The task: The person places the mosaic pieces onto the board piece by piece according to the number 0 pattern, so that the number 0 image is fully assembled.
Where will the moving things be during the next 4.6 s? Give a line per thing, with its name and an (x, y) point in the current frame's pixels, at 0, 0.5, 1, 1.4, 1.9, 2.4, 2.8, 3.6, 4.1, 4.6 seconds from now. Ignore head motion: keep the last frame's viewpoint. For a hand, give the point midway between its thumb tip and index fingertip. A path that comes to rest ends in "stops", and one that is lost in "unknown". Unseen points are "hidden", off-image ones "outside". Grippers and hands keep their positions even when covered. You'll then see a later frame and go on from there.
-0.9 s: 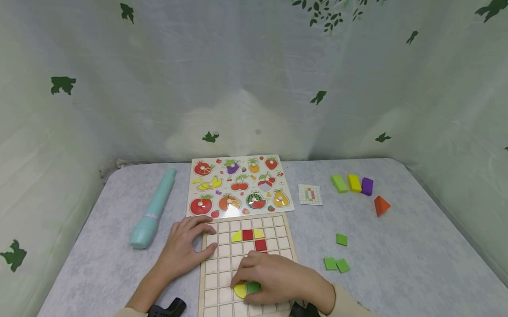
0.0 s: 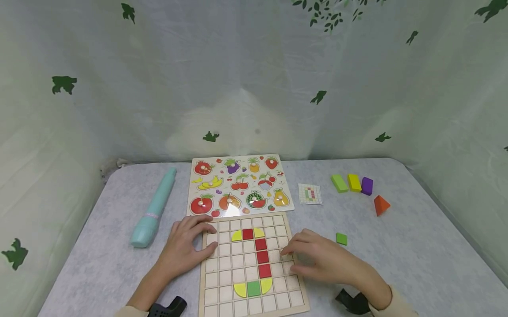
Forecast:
green square mosaic piece: (330, 261) (330, 261) (327, 261) (307, 256) (278, 257) (251, 265) (240, 275) stops
right hand: (278, 263) (312, 263) (317, 264) (298, 257) (269, 258) (243, 266) (232, 278) (250, 267) (295, 265) (326, 268)

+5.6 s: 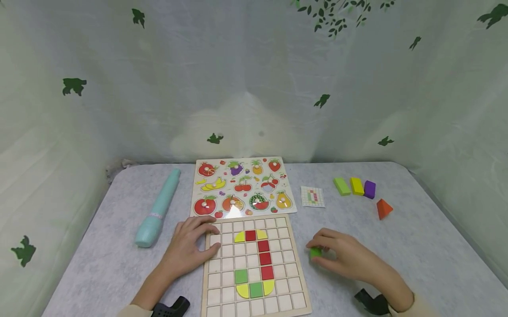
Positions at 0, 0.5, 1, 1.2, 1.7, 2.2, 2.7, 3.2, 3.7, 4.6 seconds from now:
green square mosaic piece: (315, 253) (290, 246) (259, 251) (250, 256) (241, 261) stops
green square mosaic piece: (344, 241) (344, 241) (344, 241) (344, 241) (344, 241) (344, 241) (344, 241) (344, 241) (344, 241) (291, 234)
right hand: (302, 256) (277, 249) (247, 255) (236, 259) (227, 264) (247, 254) (290, 242) (322, 240) (332, 242) (281, 236)

